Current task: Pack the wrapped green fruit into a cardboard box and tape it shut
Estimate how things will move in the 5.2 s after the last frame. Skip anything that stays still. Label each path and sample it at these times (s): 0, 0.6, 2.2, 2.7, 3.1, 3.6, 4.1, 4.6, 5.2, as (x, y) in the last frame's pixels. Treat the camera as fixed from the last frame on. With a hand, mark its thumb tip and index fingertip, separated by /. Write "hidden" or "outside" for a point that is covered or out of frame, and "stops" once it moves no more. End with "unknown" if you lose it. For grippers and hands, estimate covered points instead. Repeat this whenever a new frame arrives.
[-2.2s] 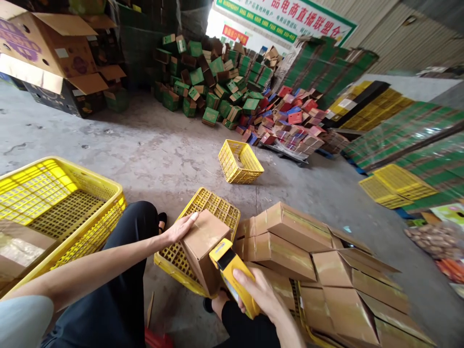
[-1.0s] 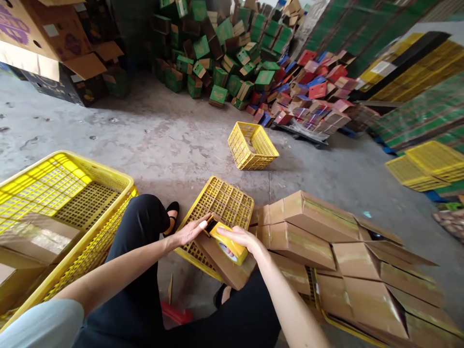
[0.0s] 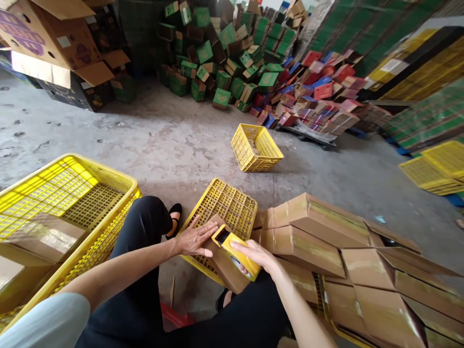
small brown cardboard box: (228, 257) (227, 254) (228, 259) (227, 260) (226, 260) (225, 259) (221, 253) (216, 248) (214, 247)
yellow tape dispenser: (238, 252) (241, 256) (249, 267) (252, 276) (252, 276) (253, 277) (257, 285) (237, 266) (238, 271)
left hand: (211, 255)/(220, 226) (214, 257)/(222, 227) (220, 270)/(231, 237) stops
right hand: (230, 242)/(234, 256) (233, 245)/(238, 260) (240, 253)/(245, 271) (243, 262)/(247, 274) unknown

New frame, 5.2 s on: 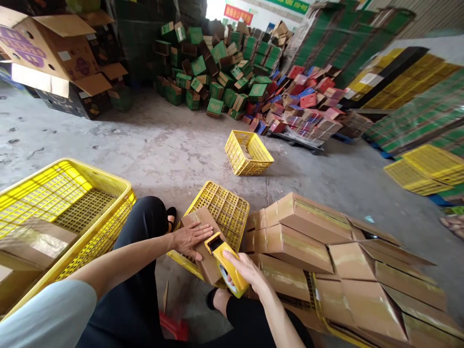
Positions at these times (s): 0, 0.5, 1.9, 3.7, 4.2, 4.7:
small brown cardboard box: (206, 245) (208, 246) (210, 249) (207, 235) stops
yellow tape dispenser: (228, 265) (233, 278) (243, 301) (235, 285) (237, 293) (238, 302)
left hand: (201, 260)/(214, 232) (203, 270)/(218, 240) (207, 278)/(223, 249) (209, 273)/(223, 248) (208, 280)/(224, 248) (209, 289)/(228, 262)
right hand: (225, 249)/(226, 264) (227, 262)/(230, 276) (238, 281)/(239, 297) (231, 267)/(232, 284) unknown

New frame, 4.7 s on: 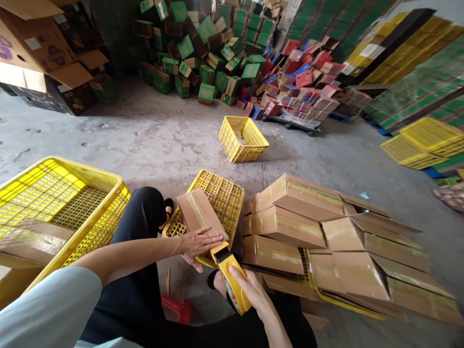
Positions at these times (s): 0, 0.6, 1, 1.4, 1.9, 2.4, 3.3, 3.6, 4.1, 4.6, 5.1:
small brown cardboard box: (202, 222) (202, 224) (202, 223) (204, 225) (208, 226) (218, 244) (212, 240) (216, 242) (208, 235) (210, 235) (212, 234)
yellow tape dispenser: (233, 278) (236, 289) (234, 288) (232, 282) (240, 284) (245, 263) (240, 249) (241, 251) (257, 253) (256, 254) (266, 259)
left hand: (205, 269)/(223, 244) (205, 270)/(222, 245) (207, 270)/(223, 245) (202, 200)/(198, 189) (196, 191)/(193, 199) (202, 214)/(210, 206) (190, 260)/(214, 234) (197, 250)/(215, 236) (193, 246)/(212, 225) (201, 266)/(226, 233) (199, 263)/(223, 231)
right hand: (228, 263)/(228, 277) (233, 273)/(233, 285) (231, 271)/(230, 285) (228, 264)/(228, 281) (237, 267)/(237, 282) (236, 243)/(245, 264) (228, 237)/(240, 250) (229, 237)/(241, 253) (245, 240)/(255, 248) (245, 240)/(253, 254) (260, 249)/(264, 257)

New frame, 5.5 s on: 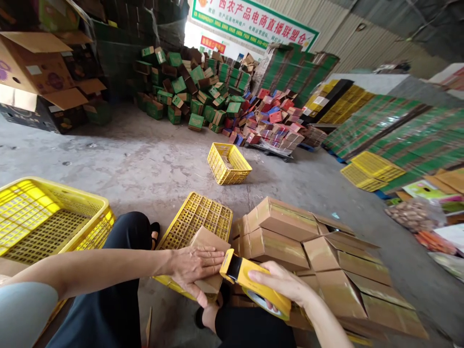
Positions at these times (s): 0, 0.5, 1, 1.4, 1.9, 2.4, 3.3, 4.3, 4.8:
small brown cardboard box: (206, 261) (206, 257) (206, 261) (208, 259) (206, 260) (202, 261) (179, 246) (193, 259) (198, 264)
yellow tape dispenser: (256, 283) (258, 288) (261, 292) (263, 295) (270, 306) (268, 309) (214, 269) (224, 285) (205, 262)
left hand: (200, 312)/(228, 263) (201, 299)/(225, 262) (211, 314)/(233, 270) (209, 312)/(233, 271) (208, 305)/(230, 274) (202, 306)/(226, 275) (173, 266)/(192, 243) unknown

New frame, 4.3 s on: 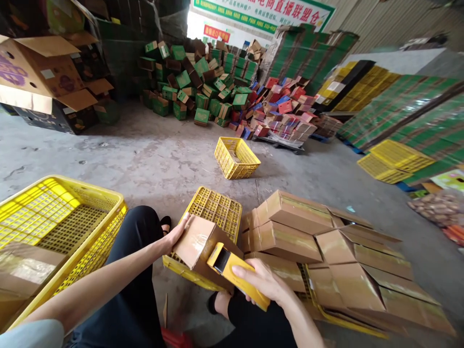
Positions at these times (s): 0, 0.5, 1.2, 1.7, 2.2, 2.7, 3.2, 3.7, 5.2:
small brown cardboard box: (206, 251) (211, 256) (213, 254) (215, 255) (216, 258) (217, 259) (218, 259) (218, 259) (211, 250)
yellow tape dispenser: (239, 276) (218, 254) (220, 251) (223, 254) (224, 257) (232, 261) (232, 263) (237, 267) (230, 259)
right hand: (232, 265)/(238, 272) (211, 243)/(216, 254) (211, 240)/(219, 253) (216, 242)/(222, 257) (216, 246)/(223, 259) (224, 252)/(231, 262) (223, 256)/(230, 263) (228, 257)/(236, 269) (228, 246)/(228, 258)

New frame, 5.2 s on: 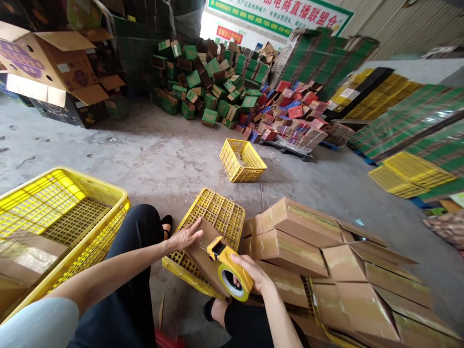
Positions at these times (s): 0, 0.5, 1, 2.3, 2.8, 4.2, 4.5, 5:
yellow tape dispenser: (231, 268) (220, 266) (224, 269) (229, 278) (236, 289) (246, 303) (245, 301) (248, 298)
left hand: (198, 231)/(199, 217) (196, 277)/(208, 245) (197, 275)/(208, 242) (200, 282)/(215, 248) (202, 287)/(216, 251) (209, 304)/(225, 265) (208, 300)/(224, 263) (206, 291)/(221, 259)
right hand: (230, 254)/(229, 267) (217, 253)/(220, 263) (218, 258)/(223, 270) (224, 263)/(227, 276) (233, 276)/(235, 287) (242, 289)/(245, 300) (240, 286)/(242, 298) (239, 282)/(245, 296)

